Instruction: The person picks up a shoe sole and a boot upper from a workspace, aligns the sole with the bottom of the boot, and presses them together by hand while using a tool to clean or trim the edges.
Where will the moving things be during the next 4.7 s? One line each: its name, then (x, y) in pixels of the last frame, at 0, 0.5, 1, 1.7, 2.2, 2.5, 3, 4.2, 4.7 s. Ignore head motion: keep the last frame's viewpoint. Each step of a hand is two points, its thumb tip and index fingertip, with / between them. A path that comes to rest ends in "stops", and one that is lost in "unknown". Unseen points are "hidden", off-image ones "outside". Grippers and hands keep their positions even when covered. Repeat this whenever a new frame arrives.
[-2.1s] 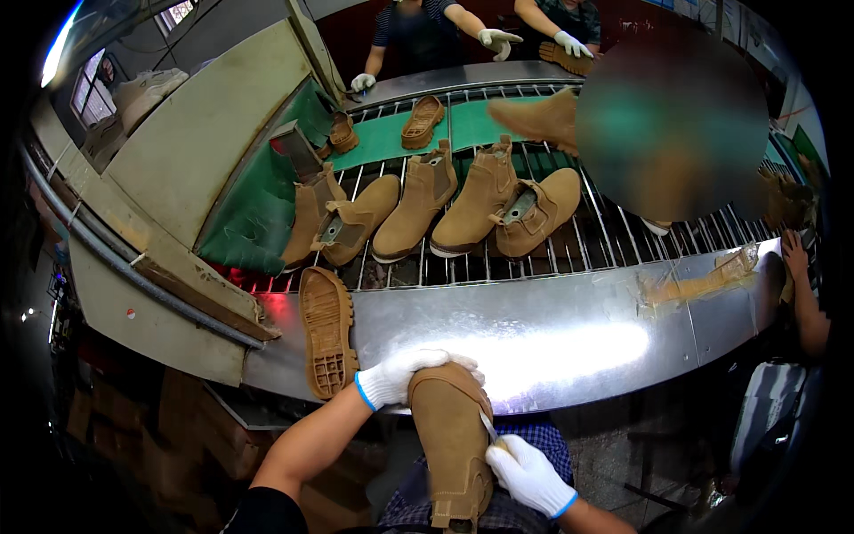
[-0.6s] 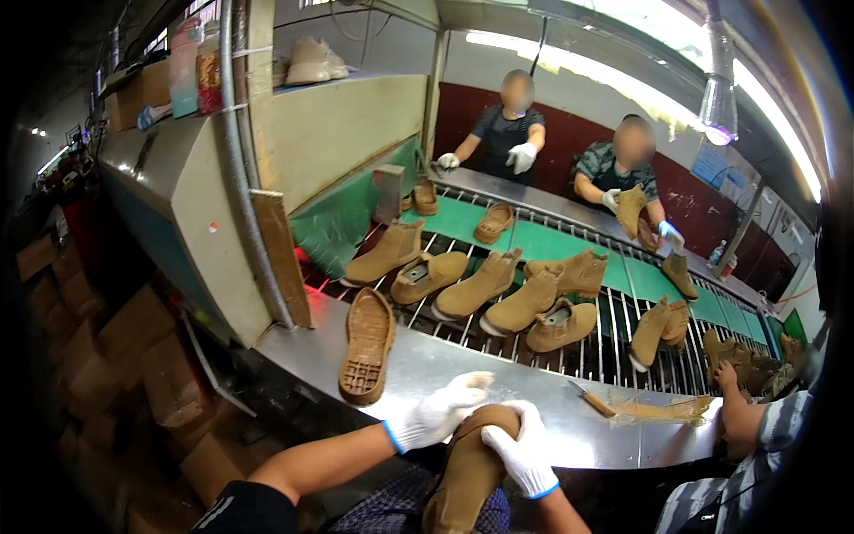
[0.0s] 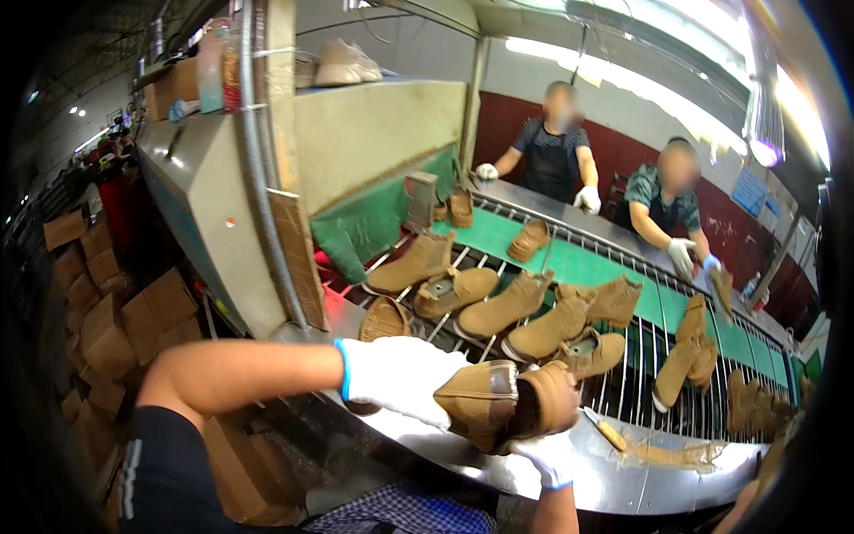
tan suede boot upper: (474, 400) (444, 394) (498, 431) (499, 435) (540, 422) (565, 423) (553, 439) (485, 486) (460, 486)
brown rubber sole: (540, 400) (529, 395) (557, 444) (560, 433) (577, 420) (594, 422) (593, 449) (520, 489) (494, 497)
left hand: (447, 422)/(464, 376) (448, 429)/(420, 378) (476, 454)/(482, 408) (469, 456)/(477, 417) (523, 435)/(526, 409) (540, 440)/(541, 413) (539, 469)/(563, 403) (467, 531)/(488, 521) outside/(457, 533)
right hand: (501, 443)/(537, 383) (585, 402)/(556, 366) (534, 492)/(606, 390) (610, 438)/(596, 395) (580, 443)/(595, 395) (590, 436)/(601, 405) (593, 453)/(602, 430) outside/(535, 510) outside/(495, 521)

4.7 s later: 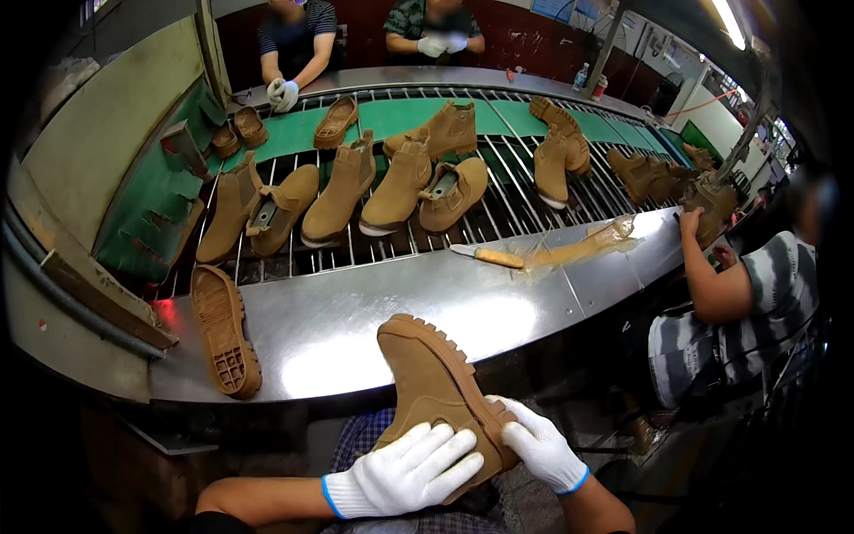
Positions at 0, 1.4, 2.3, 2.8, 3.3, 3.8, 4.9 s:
tan suede boot upper: (430, 400) (407, 412) (409, 412) (401, 405) (303, 289) (334, 350) (325, 344)
brown rubber sole: (470, 387) (447, 402) (450, 399) (444, 397) (333, 262) (323, 318) (328, 302)
wooden-handled knife: (488, 255) (488, 255) (488, 255) (488, 255) (488, 255) (464, 226) (331, 310)
left hand: (464, 474)/(473, 451) (399, 497)/(427, 484) (407, 498)/(438, 483) (408, 490)/(427, 474) (272, 296)/(270, 276) (310, 395)/(292, 391) (316, 367)/(307, 330)
right hand: (501, 433)/(492, 403) (446, 381)/(456, 403) (444, 445)/(464, 417) (430, 433)/(420, 411) (477, 287)/(486, 260) (480, 249)/(473, 237) (374, 328)/(390, 311)

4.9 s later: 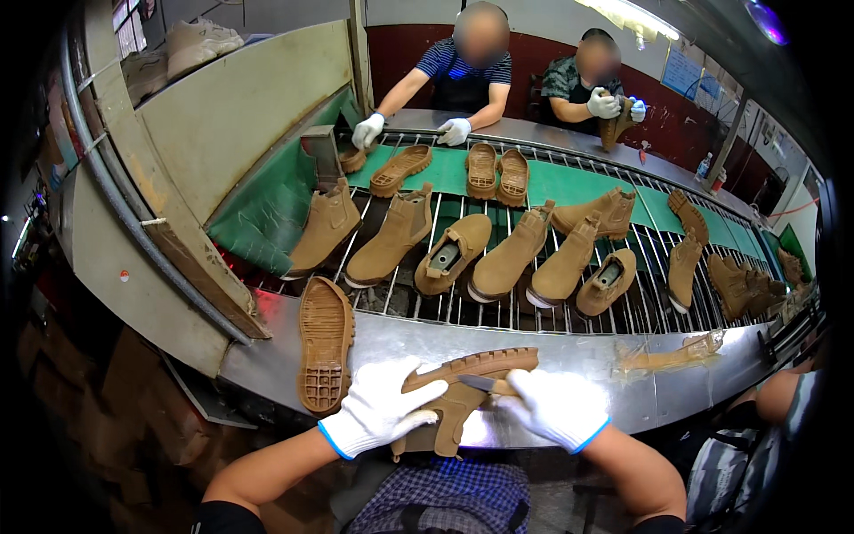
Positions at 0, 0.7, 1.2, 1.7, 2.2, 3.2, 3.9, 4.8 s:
tan suede boot upper: (451, 403) (441, 400) (450, 344) (495, 343) (526, 375) (544, 399) (474, 324) (591, 334)
brown rubber sole: (470, 364) (445, 369) (486, 320) (516, 349) (577, 358) (594, 398) (515, 320) (606, 349)
wooden-handled knife: (491, 386) (580, 359) (606, 393) stops
left hand: (432, 420)/(439, 385) (413, 449)/(378, 410) (437, 358)/(396, 312) (518, 348)/(480, 295) (539, 404)/(530, 338) (545, 420)/(556, 358) (478, 296)/(454, 261) (515, 378)/(522, 332)
right hand: (505, 402)/(523, 389) (561, 391)/(576, 348) (510, 348)/(509, 314) (528, 268)/(527, 245) (581, 352)/(566, 311) (568, 421)/(596, 352) (456, 406)/(506, 353) (572, 371)/(603, 326)

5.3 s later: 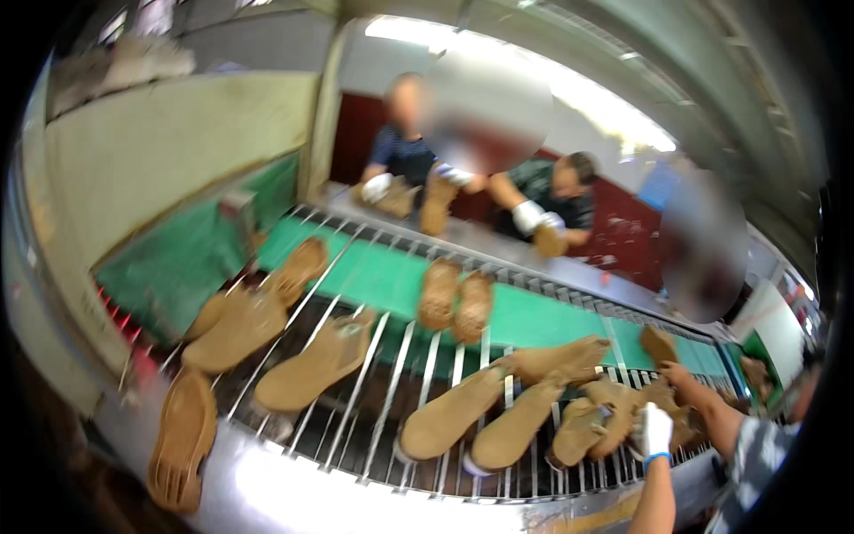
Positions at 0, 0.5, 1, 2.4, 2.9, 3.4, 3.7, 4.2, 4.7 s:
brown rubber sole: (183, 439) (183, 439) (183, 439) (173, 457) outside outside outside outside outside
tan suede boot upper: (654, 403) hidden hidden outside outside outside hidden hidden hidden
left hand: outside outside outside (219, 405)/(206, 374) (244, 530)/(252, 498) outside unknown
right hand: (658, 415)/(658, 416) (660, 410)/(672, 414) (673, 425)/(678, 417) outside outside outside outside outside outside

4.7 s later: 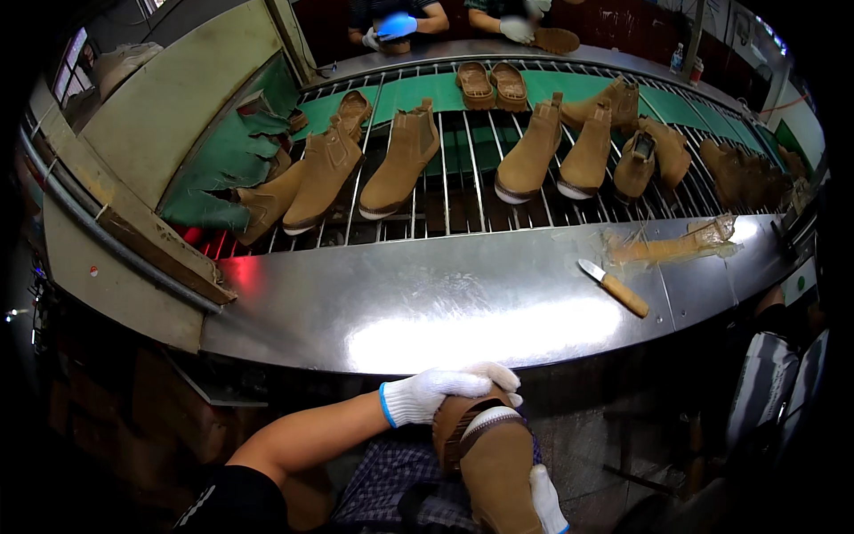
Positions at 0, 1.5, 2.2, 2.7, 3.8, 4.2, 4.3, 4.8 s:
wooden-handled knife: (615, 288) (615, 288) (615, 288) (617, 271) (538, 285) (542, 290) (543, 291) (549, 297)
brown rubber sole: (462, 425) (479, 438) (437, 327) (427, 328) (410, 319) (364, 341) (429, 295) (424, 207)
tan suede boot upper: (499, 470) (501, 489) (439, 409) (423, 402) (417, 401) (350, 432) (400, 383) (357, 258)
left hand: (484, 384)/(516, 382) (509, 405)/(540, 413) (440, 303)/(467, 323) (424, 303)/(453, 322) (416, 296)/(437, 296) (316, 389)/(349, 388) (355, 384)/(393, 388) (332, 301)/(316, 247)
right hand: (538, 456)/(507, 454) (526, 474)/(496, 481) (495, 426)/(493, 418) (623, 295)/(632, 273) (514, 312)/(532, 269) (392, 399)/(448, 284) (572, 376)/(515, 248) (393, 262)/(399, 219)

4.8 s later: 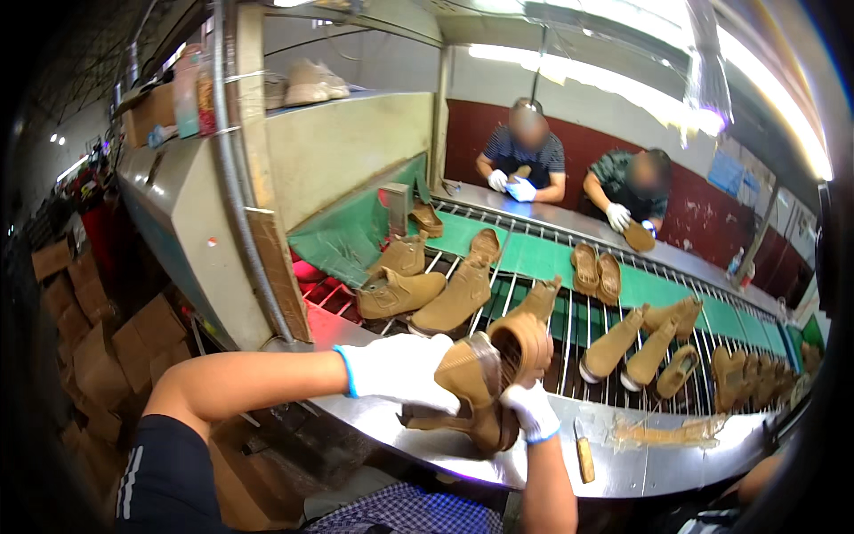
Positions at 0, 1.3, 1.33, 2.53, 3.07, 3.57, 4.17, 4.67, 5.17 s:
wooden-handled knife: (583, 451) hidden hidden hidden (624, 441) (443, 418) (557, 408) (435, 397) (502, 431)
brown rubber sole: (523, 360) (562, 450) (562, 452) (564, 387) (433, 388) (433, 385) (428, 377) (440, 366) (432, 370)
tan suede boot upper: (470, 380) (505, 455) (506, 456) (523, 393) (429, 415) (411, 413) (413, 402) stops
left hand: (455, 408)/(446, 361) (478, 470)/(499, 421) (480, 471)/(501, 422) (539, 397)/(532, 350) (394, 417)/(369, 425) (404, 426)/(387, 361) (396, 420)/(379, 368) (407, 374)/(405, 371) (432, 374)/(429, 366)
right hand: (493, 394)/(499, 360) (613, 447)/(602, 408) (608, 451)/(599, 411) (570, 355)/(590, 336) (605, 442)/(612, 437) (412, 422)/(431, 418) (527, 403)/(547, 399) (431, 395)/(428, 414) (487, 432)/(499, 428)

